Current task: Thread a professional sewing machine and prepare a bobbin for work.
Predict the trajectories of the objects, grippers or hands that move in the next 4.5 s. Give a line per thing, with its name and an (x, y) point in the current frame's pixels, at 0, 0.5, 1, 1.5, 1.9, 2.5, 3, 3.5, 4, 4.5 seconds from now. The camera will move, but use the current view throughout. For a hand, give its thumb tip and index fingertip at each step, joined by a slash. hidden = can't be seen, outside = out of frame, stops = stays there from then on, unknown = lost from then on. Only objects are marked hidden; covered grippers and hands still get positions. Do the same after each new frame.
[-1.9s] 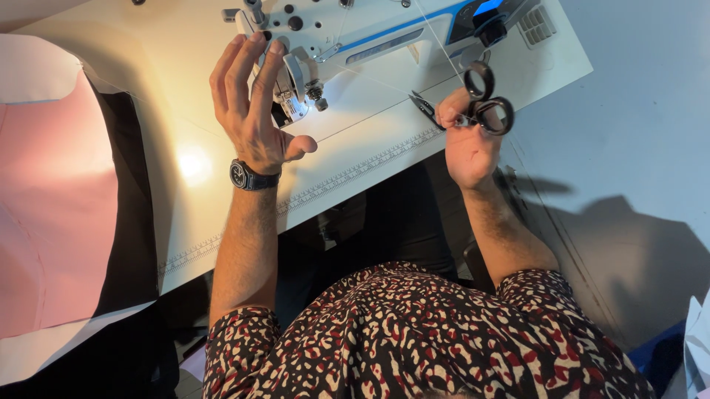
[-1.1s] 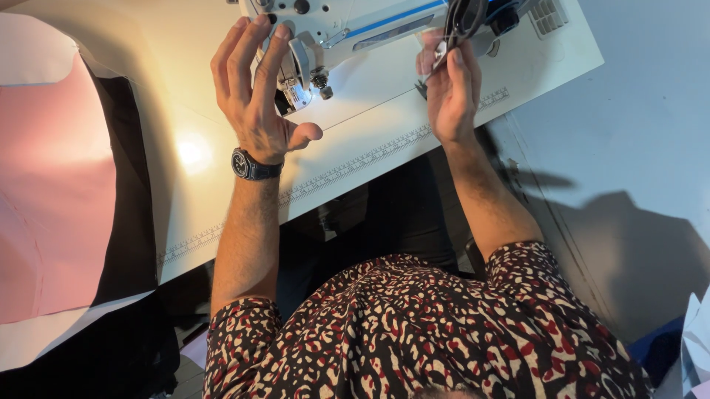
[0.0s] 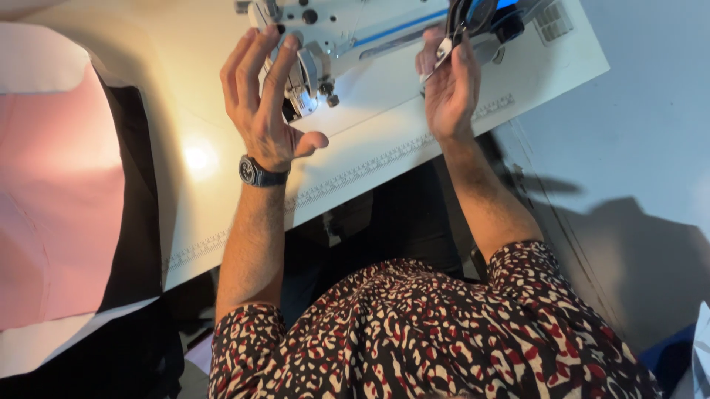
right hand: (464, 50)/(434, 36) (459, 54)/(430, 43) (462, 56)/(437, 43) (464, 58)/(435, 46) stops

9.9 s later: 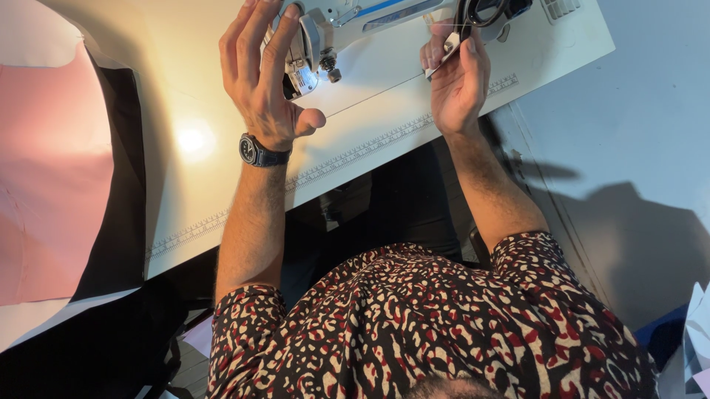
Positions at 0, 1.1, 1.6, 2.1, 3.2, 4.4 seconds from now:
black-handled scissors: (459, 33) (458, 34) (458, 35) (456, 35) (454, 35) (455, 52)
white sewing thread: (450, 24) (449, 24) (449, 25) (447, 26) (445, 26) (441, 43)
right hand: (471, 44)/(438, 33) (470, 43)/(438, 34) (471, 44)/(438, 33) (468, 45)/(436, 35) (466, 45)/(433, 37) (464, 60)/(436, 57)

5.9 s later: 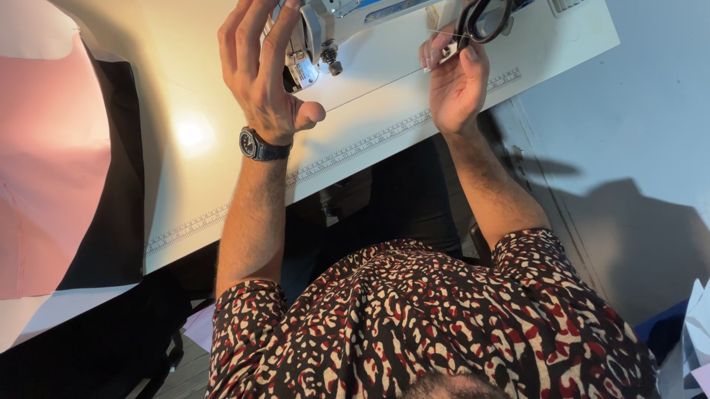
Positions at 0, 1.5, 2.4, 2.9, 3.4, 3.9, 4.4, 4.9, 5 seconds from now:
black-handled scissors: (459, 43) (457, 45) (459, 42) (435, 48) (411, 133) (388, 154) (404, 125) (430, 128) (433, 122)
white sewing thread: (447, 33) (445, 34) (446, 31) (428, 59) (400, 103) (393, 95) (386, 87) (402, 67) (406, 89)
left hand: (321, 112)/(295, 8) (321, 113)/(294, 11) (319, 109)/(290, 8) (416, 87)/(408, 53) (392, 127)/(389, 110) (383, 137)/(379, 117) (384, 139)/(380, 122) (385, 151)/(393, 129) (392, 147)/(396, 125)
right hand: (469, 51)/(442, 52) (467, 51)/(440, 52) (470, 51)/(442, 50) (460, 55)/(423, 57) (420, 132)/(418, 119) (384, 122)/(375, 114) (410, 139)/(417, 128) (492, 162)/(454, 161) (484, 154)/(455, 153)

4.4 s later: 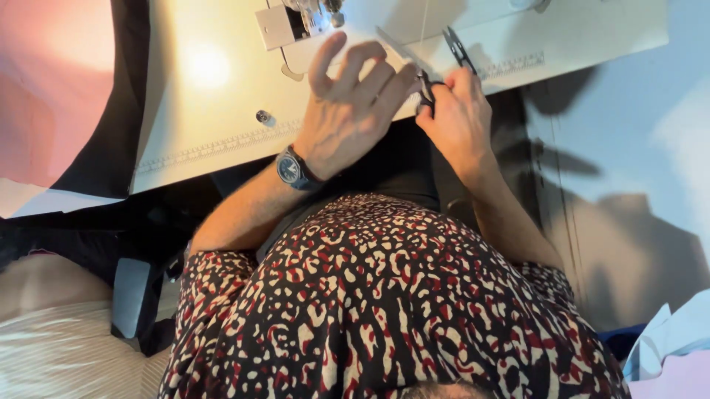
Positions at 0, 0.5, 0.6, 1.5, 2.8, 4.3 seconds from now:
black-handled scissors: (425, 86) (458, 82) (463, 77) (512, 23) (471, 19) (471, 19)
white sewing thread: (424, 28) (448, 8) (444, 37) hidden hidden (333, 78)
left hand: (404, 87)/(405, 66) (401, 100)/(418, 77) (409, 98)/(421, 74) (399, 121)/(403, 104) (395, 141)/(397, 132) (314, 26)/(309, 43)
right hand: (425, 107)/(436, 97) (506, 141)/(465, 135) (500, 134)/(468, 128) (525, 41)/(523, 35) (354, 36)/(344, 48) (347, 76)/(347, 80)

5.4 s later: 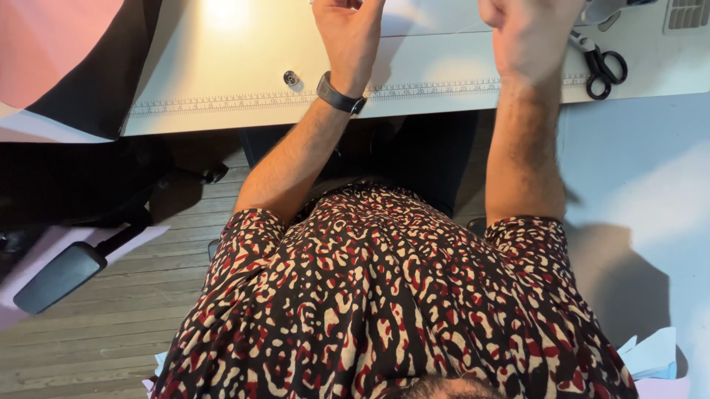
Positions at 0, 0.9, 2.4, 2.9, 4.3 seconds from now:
white sewing thread: hidden hidden (466, 90) (386, 141) (368, 31)
left hand: outside/(373, 4) outside (450, 89)/(447, 81) (366, 179)/(358, 176) (308, 37)/(300, 35)
right hand: outside/(523, 7) (498, 26)/(532, 43) outside/(528, 40) (531, 96)/(522, 78) (437, 27)/(451, 13)

